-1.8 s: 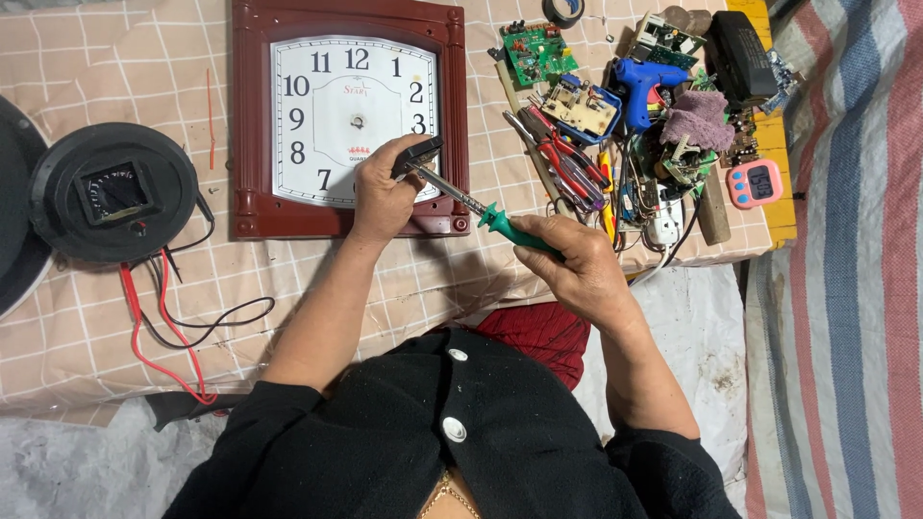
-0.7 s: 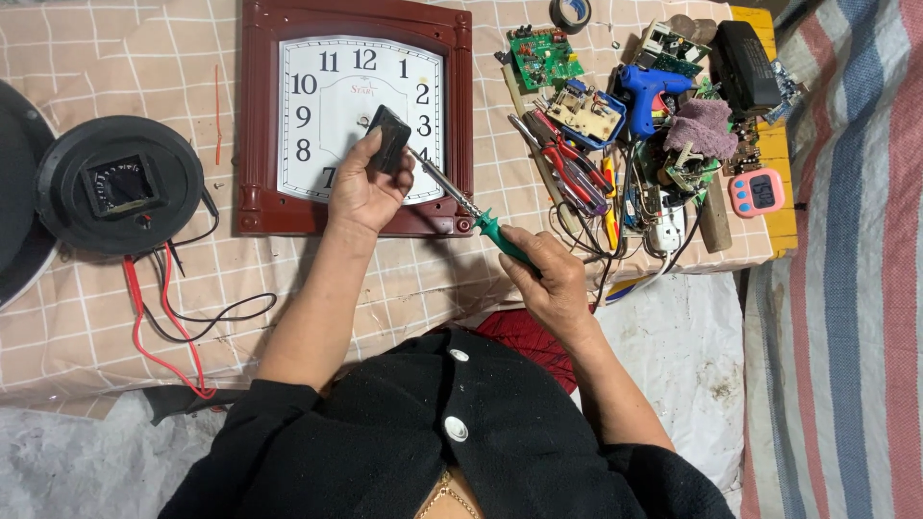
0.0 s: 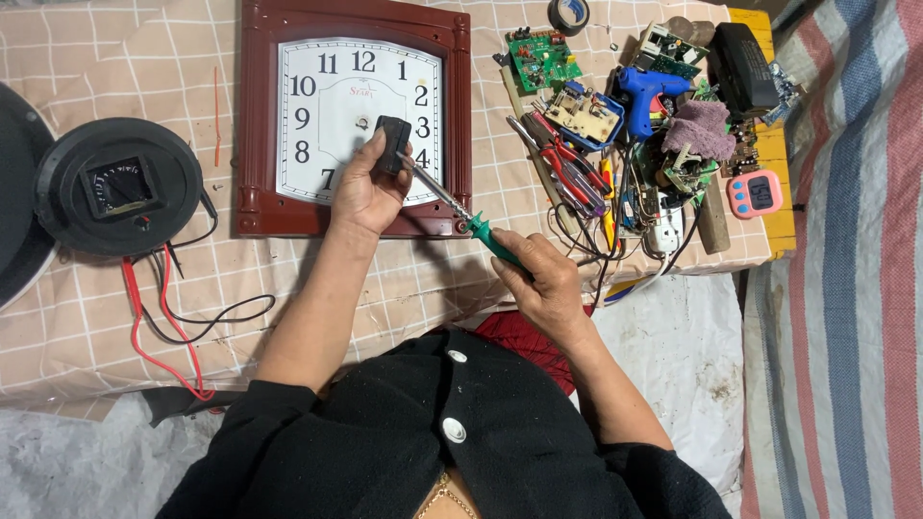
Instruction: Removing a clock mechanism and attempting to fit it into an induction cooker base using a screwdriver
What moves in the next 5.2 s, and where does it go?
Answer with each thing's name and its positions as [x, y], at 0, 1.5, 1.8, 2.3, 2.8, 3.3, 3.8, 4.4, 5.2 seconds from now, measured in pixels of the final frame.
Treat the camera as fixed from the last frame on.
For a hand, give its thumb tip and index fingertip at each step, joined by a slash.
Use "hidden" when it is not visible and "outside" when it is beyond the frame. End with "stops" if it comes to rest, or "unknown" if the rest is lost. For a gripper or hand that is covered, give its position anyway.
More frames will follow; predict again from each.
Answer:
green-handled soldering iron: [477, 226] [468, 229] [471, 229] [583, 148] [605, 110] stops
small black clock mechanism: [391, 146] [375, 149] [381, 152] [378, 145] [392, 156] [464, 213] [477, 213] [483, 210] [494, 211]
left hand: [381, 134]/[394, 135] [375, 137]/[374, 136] [382, 139]/[379, 137] [375, 132]/[379, 134] [397, 134]/[388, 135] [484, 217]/[471, 198] [493, 230]/[472, 205] [488, 229]/[480, 203] [483, 244]/[467, 196]
right hand: [495, 259]/[495, 235] [485, 264]/[485, 238] [488, 264]/[487, 239] [583, 189]/[594, 162] [604, 140]/[615, 119] [501, 211]/[487, 190] [500, 205]/[499, 215] [507, 206]/[503, 210] [506, 215]/[501, 205]

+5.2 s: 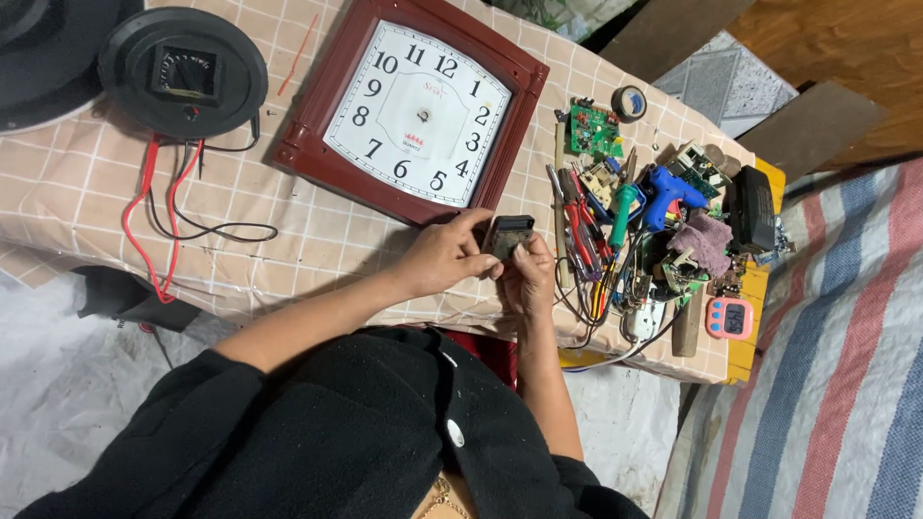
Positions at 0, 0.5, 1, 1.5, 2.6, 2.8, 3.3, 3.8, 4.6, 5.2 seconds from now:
small black clock mechanism: [509, 238] [518, 233] [512, 230] [517, 202] [523, 210] [533, 215] [532, 221] [548, 210] [554, 185] [545, 183]
square red-framed wall clock: [420, 112] [420, 112] [420, 112] [420, 112] [417, 113] [415, 107] [350, 25] [422, 107] [432, 156] [446, 167]
left hand: [491, 261]/[493, 214] [190, 139]/[165, 115] [340, 205]/[323, 163] [381, 221]/[398, 180] [381, 209]/[390, 183] [399, 179]/[388, 169] [319, 42]/[276, 24] [329, 113]/[343, 115] [368, 219]/[395, 226] [429, 263]/[437, 287]
right hand: [517, 246]/[516, 236] [520, 248]/[522, 230] [527, 239]/[524, 227] [531, 213]/[524, 198] [535, 222]/[516, 206] [543, 227]/[521, 208] [541, 235]/[526, 215] [560, 226]/[551, 205] [563, 201]/[557, 196] [557, 186]/[553, 197]

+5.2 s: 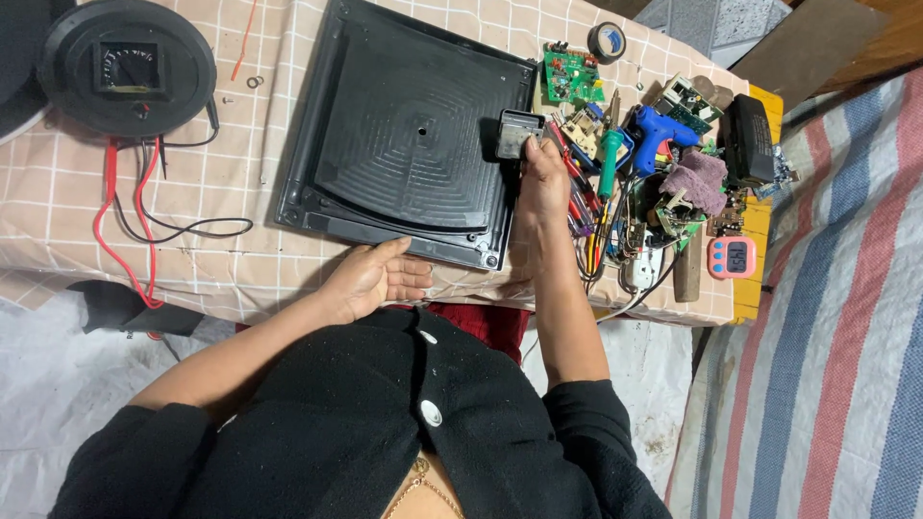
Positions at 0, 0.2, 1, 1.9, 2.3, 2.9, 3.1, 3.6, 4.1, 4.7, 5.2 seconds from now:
small black clock mechanism: [519, 136] [512, 133] [504, 133] [513, 144] [513, 145] [515, 146] [529, 147] [542, 165] [534, 173] [533, 180] [529, 180]
round black cover with square cutout: [127, 68] [127, 68] [127, 68] [127, 68] [127, 64] [130, 51] [249, 62] [388, 121] [420, 143] [431, 123] [434, 128]
left hand: [409, 235]/[421, 258] [409, 237]/[424, 263] [407, 233]/[426, 268] [169, 146]/[121, 74] [163, 132]/[130, 75] [155, 85]/[118, 36] [212, 90]/[251, 75] [340, 122]/[386, 128] [384, 139]/[410, 138] [394, 111]/[394, 117] [405, 110]/[401, 116]
right hand: [531, 137]/[529, 149] [528, 132]/[528, 146] [520, 138]/[521, 148] [524, 150]/[533, 168] [524, 153]/[534, 169] [527, 157]/[531, 167] [537, 159]/[543, 167] [555, 167]/[558, 167] [550, 171]/[555, 170] [552, 182]/[555, 180] [545, 181]/[549, 178]

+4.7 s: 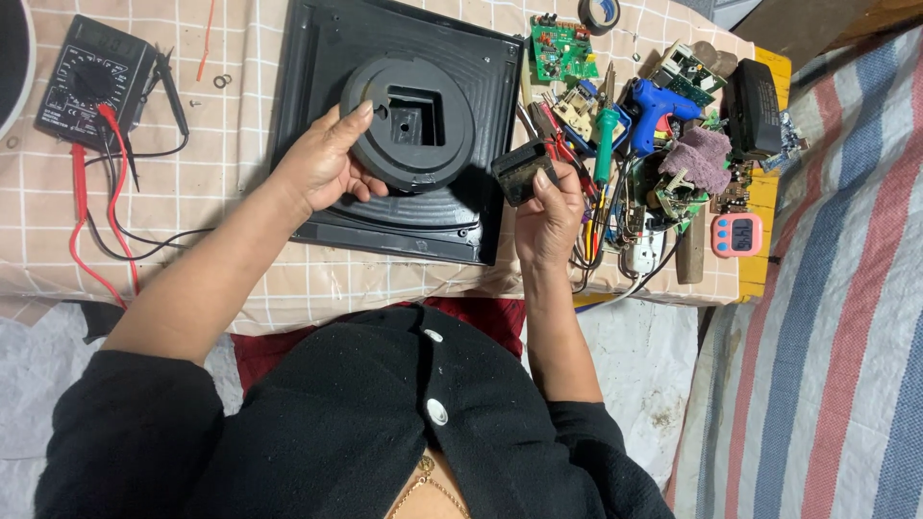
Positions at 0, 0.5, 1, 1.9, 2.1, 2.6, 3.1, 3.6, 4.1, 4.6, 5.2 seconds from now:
small black clock mechanism: [522, 172] [517, 173] [513, 171] [500, 165] [485, 156] [437, 155] [425, 122] [401, 104] [417, 114] [422, 124] [415, 126]
left hand: [368, 108]/[370, 113] [380, 106]/[378, 112] [373, 131]/[339, 88] [377, 153]/[339, 79] [413, 177]/[403, 117] [453, 201]/[427, 106] [403, 121]/[403, 72] [384, 102]/[380, 82] [365, 93]/[376, 85] [405, 134]/[404, 128] [404, 134]/[392, 145]
right hand: [542, 174]/[545, 171] [534, 174]/[538, 169] [530, 175]/[538, 173] [516, 165]/[526, 160] [502, 155]/[509, 143] [458, 147]/[466, 136] [422, 108]/[426, 78] [406, 119]/[417, 65] [426, 142]/[425, 93] [455, 133]/[431, 121] [437, 144]/[425, 111]

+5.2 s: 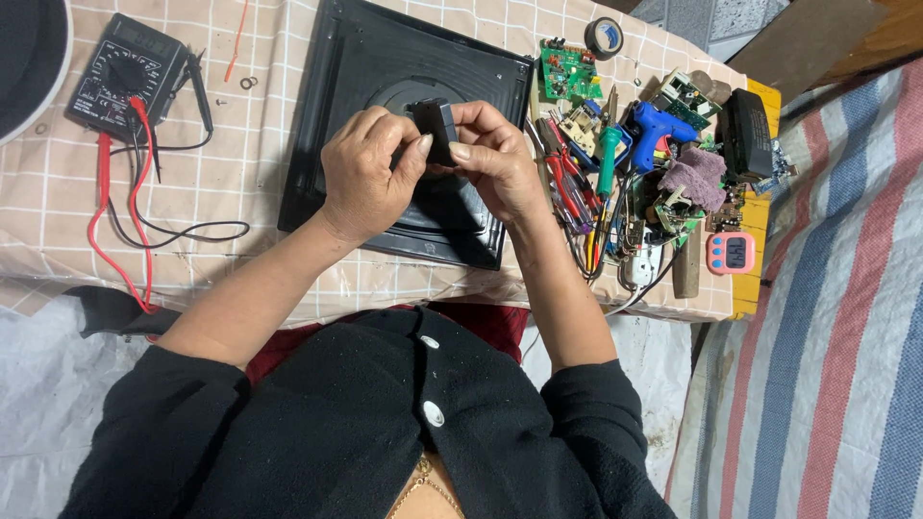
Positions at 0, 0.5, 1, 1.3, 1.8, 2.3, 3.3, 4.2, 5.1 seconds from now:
small black clock mechanism: [434, 131] [436, 132] [432, 132] [434, 132] [433, 130] [450, 107] [423, 131] stops
left hand: [424, 136]/[412, 147] [422, 133]/[411, 147] [421, 136]/[412, 146] [422, 137]/[413, 151] [418, 138]/[412, 153] [312, 115]/[298, 89] [407, 173]/[393, 120] [412, 173]/[398, 125] [408, 176]/[393, 130]
right hand: [453, 148]/[442, 119] [448, 149]/[443, 116] [444, 154]/[445, 115] [441, 156]/[445, 117] [436, 158]/[444, 115] [452, 138]/[459, 99] [424, 169]/[416, 115] stops

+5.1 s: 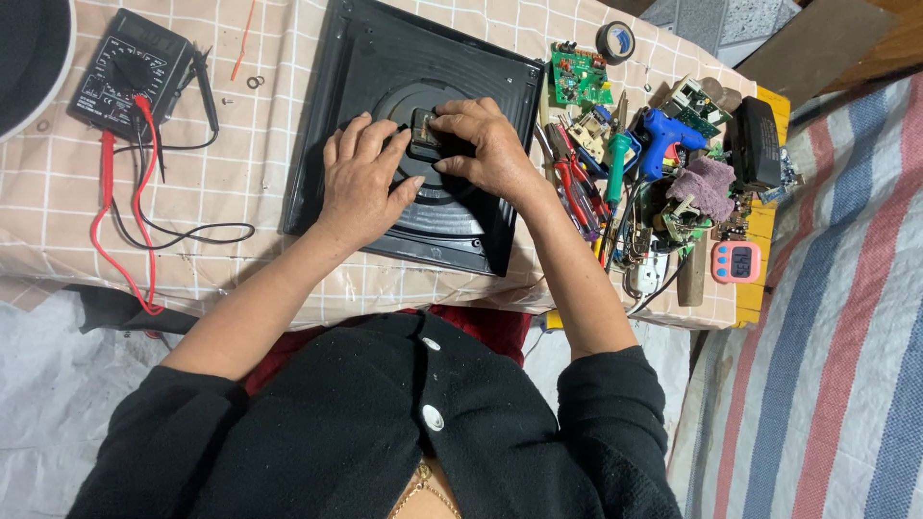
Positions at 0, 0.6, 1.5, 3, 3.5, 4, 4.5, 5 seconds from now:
left hand: [420, 181]/[406, 134] [422, 182]/[408, 133] [428, 183]/[411, 134] [423, 192]/[396, 93] [419, 188]/[399, 94] [417, 185]/[398, 91] [418, 183]/[400, 89] [421, 166]/[405, 97]
right hand: [435, 168]/[430, 123] [437, 167]/[430, 123] [431, 161]/[431, 120] [440, 167]/[428, 118] [441, 166]/[427, 117] [437, 164]/[426, 115] [438, 163]/[425, 116] [480, 196]/[497, 149]

